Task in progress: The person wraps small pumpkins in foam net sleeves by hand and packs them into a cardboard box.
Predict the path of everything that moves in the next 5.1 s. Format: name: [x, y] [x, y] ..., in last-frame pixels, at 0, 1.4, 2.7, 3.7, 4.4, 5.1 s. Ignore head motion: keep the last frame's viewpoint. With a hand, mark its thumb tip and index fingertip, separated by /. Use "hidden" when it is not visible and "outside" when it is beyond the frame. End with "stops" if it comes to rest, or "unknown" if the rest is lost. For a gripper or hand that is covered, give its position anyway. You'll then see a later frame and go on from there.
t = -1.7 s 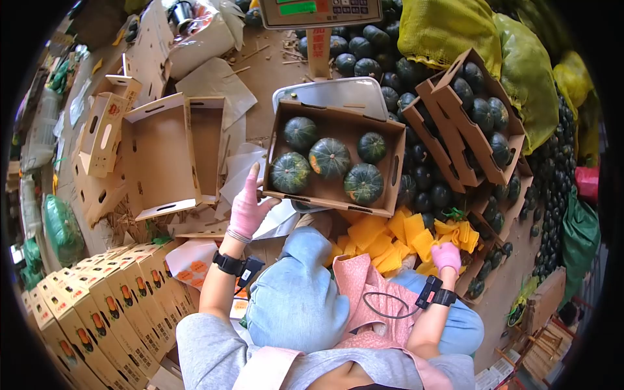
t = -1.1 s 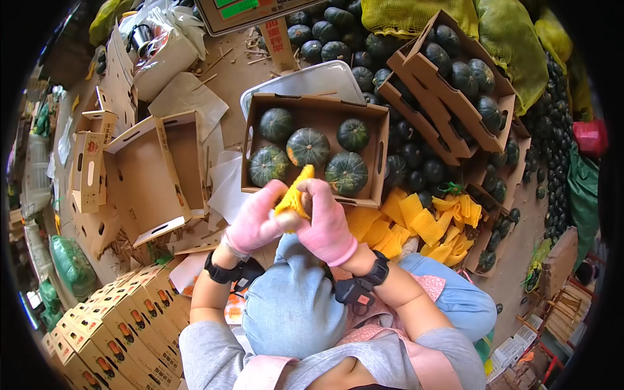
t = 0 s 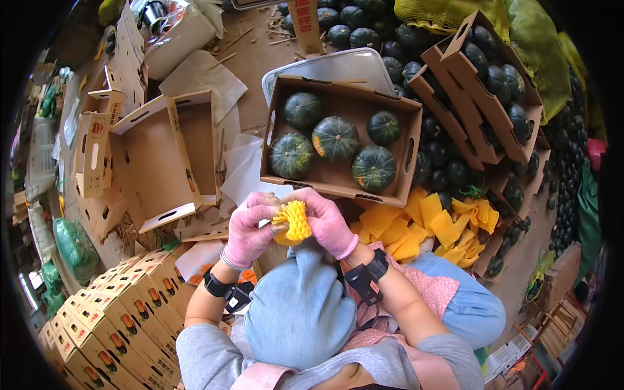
yellow foam net sleeve: [292, 222] [382, 159] [380, 144] [359, 136] [347, 136] [347, 136]
green pumpkin with an orange patch: [334, 138] [373, 178] [364, 161] [346, 135] stops
left hand: [284, 228]/[281, 215] [373, 153]/[374, 147] [385, 176]/[382, 122] [360, 160]/[373, 116] [358, 176]/[377, 145] [301, 195]/[309, 157]
right hand: [294, 219]/[286, 207] [409, 168]/[413, 160] [394, 183]/[406, 165] [418, 174]/[415, 151] [403, 190]/[418, 178] [509, 182]/[506, 182]

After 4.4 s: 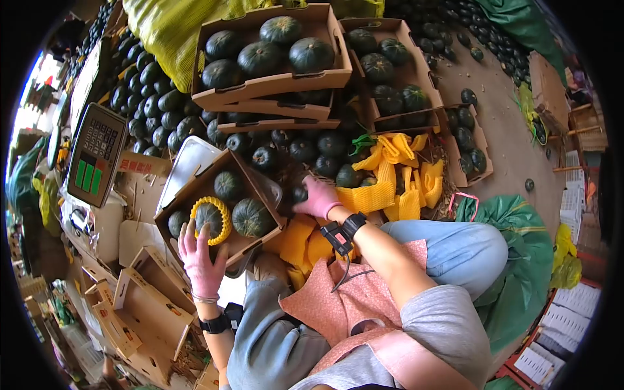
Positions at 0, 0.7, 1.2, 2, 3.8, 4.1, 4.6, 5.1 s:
green pumpkin with yellow streaks: hidden hidden hidden hidden [173, 127] [145, 215] [150, 373] outside
left hand: [222, 248]/[206, 224] [202, 286]/[183, 264] outside/[235, 350] [264, 329]/[227, 269] [165, 131]/[171, 120] [119, 229]/[135, 186] [147, 389]/[134, 356] outside/[190, 370]
right hand: [296, 208]/[306, 185] [361, 108]/[363, 109] unknown

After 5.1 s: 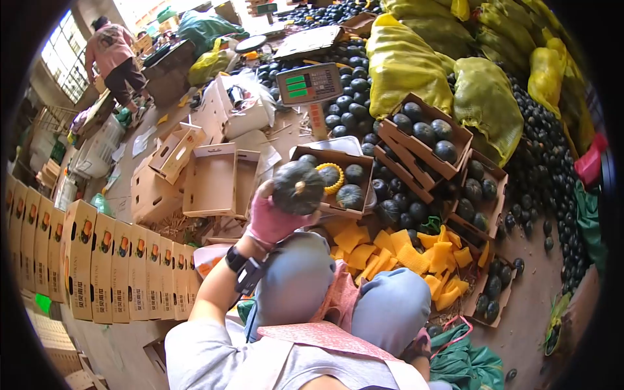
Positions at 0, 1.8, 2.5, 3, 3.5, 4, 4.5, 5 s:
small dark green pumpkin: [354, 174] [354, 174] [352, 173] [386, 191] [403, 207] stops
green pumpkin with yellow streaks: [297, 188] [302, 150] [277, 154] [358, 163] [358, 177] stops
left hand: [271, 184]/[304, 169] [307, 126]/[313, 133] [265, 150]/[279, 146] [356, 168]/[353, 149] [352, 165]/[351, 162] [337, 189]/[344, 186] [301, 153]/[301, 141] [296, 155]/[294, 141]
right hand: [411, 329]/[410, 328] [426, 330]/[442, 324] [352, 181]/[350, 169] [384, 203]/[390, 183] [398, 217]/[405, 199] [397, 217]/[399, 197] [402, 221]/[402, 200] [400, 225]/[403, 201]

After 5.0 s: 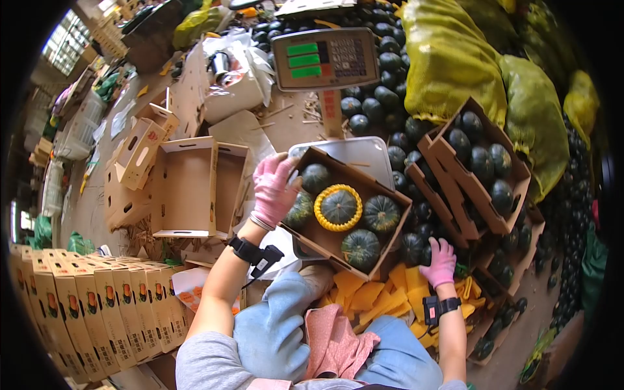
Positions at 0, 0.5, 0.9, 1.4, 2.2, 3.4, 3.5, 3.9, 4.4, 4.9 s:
yellow foam net sleeve: [338, 208] [338, 208] [347, 214] [318, 161] [386, 195] [312, 168] [314, 177] [348, 211] [344, 212] [339, 204]
green pumpkin with an orange patch: [338, 207] [338, 207] [344, 212] [307, 161] [377, 195] [317, 172] [315, 179] [344, 210] [340, 210] [339, 206]
small dark green pumpkin: [427, 255] [420, 268] stops
green pumpkin with yellow streaks: [381, 214] [381, 214] [374, 217] [342, 202] [327, 207] [331, 210] [329, 209] [380, 210] stops
left hand: [298, 179]/[295, 159] [314, 226]/[332, 175] [326, 228]/[360, 195] [325, 188]/[301, 136] [376, 219]/[378, 170] [317, 188]/[303, 145] [320, 196]/[305, 150] [330, 224]/[357, 196] [321, 224]/[353, 197] [365, 228]/[381, 212]
right hand: [421, 268]/[432, 239] [417, 223]/[429, 198] [387, 219]/[368, 200] [346, 218]/[345, 185] [401, 230]/[408, 216] [330, 229]/[324, 199] [330, 228]/[328, 197] [380, 228]/[376, 193] [382, 232]/[373, 199] [461, 278]/[465, 271]

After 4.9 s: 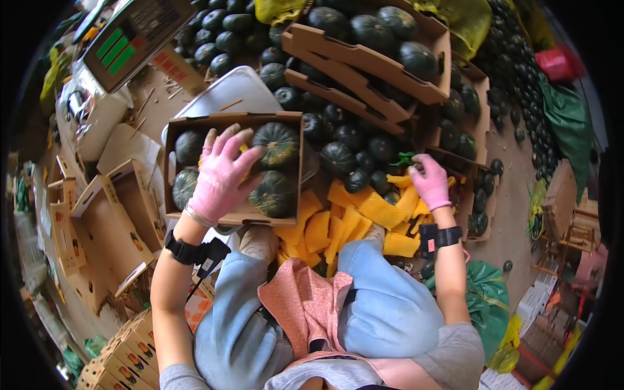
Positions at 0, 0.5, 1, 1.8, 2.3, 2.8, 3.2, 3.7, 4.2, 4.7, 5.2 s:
small dark green pumpkin: [357, 180] [357, 180] [358, 200] stops
mottled green pumpkin: [272, 193] [275, 192] [273, 194] [270, 191] [268, 191] [267, 193] [247, 184] [295, 199] [377, 162] [374, 165] [383, 175]
left hand: [255, 175]/[260, 148] [273, 203]/[264, 166] [273, 209]/[262, 170] [276, 201]/[261, 168] [275, 200]/[262, 169] [273, 205]/[254, 168] [250, 196]/[245, 164] [300, 219]/[291, 178] [276, 199]/[279, 183] [231, 145]/[231, 130] [234, 70]/[235, 60]
right hand: [412, 169]/[413, 160] [358, 175]/[366, 156] [355, 211]/[353, 198] [405, 168]/[411, 151] [400, 169]/[400, 168] [397, 164]/[398, 145] [400, 163]/[396, 147] [320, 221]/[306, 175] [380, 174]/[383, 143] [373, 184]/[358, 160] [378, 189]/[377, 162]

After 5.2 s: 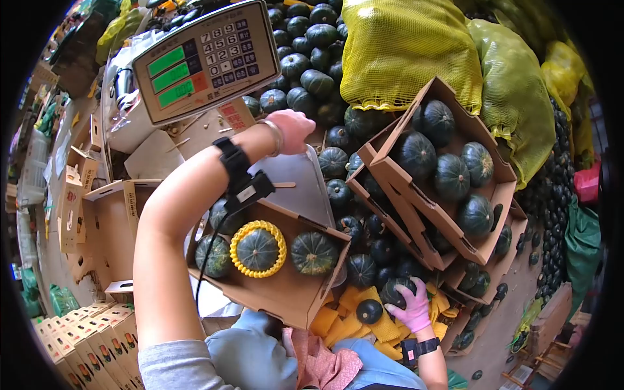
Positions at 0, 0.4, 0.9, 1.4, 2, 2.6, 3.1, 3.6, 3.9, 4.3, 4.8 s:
mottled green pumpkin: [398, 293] [398, 296] [396, 294] [390, 295] [394, 289] [386, 287] stops
round dark green pumpkin: [364, 120] [364, 120] [359, 118] [335, 143] [283, 197] [289, 295] [292, 287] [292, 287] hidden hidden hidden
yellow foam net sleeve: hidden hidden hidden hidden hidden hidden hidden [434, 302] [437, 319] [373, 357] [376, 337]
left hand: [300, 150]/[303, 136] [347, 178]/[362, 153] [354, 130]/[339, 101] [365, 128]/[360, 117] [271, 189]/[288, 175] [298, 313]/[298, 282] [268, 272]/[274, 264] [320, 311]/[325, 304] [346, 350]/[346, 343] [365, 358]/[373, 337] [355, 339]/[354, 338]
right hand: [388, 308]/[398, 287] [389, 307]/[404, 282] [387, 300]/[401, 278] [389, 301]/[402, 277] [401, 302]/[414, 286] [441, 327]/[445, 323] [433, 321]/[440, 320] [423, 305]/[436, 297] [435, 324]/[441, 317] [377, 375]/[387, 359] [371, 352]/[397, 348]

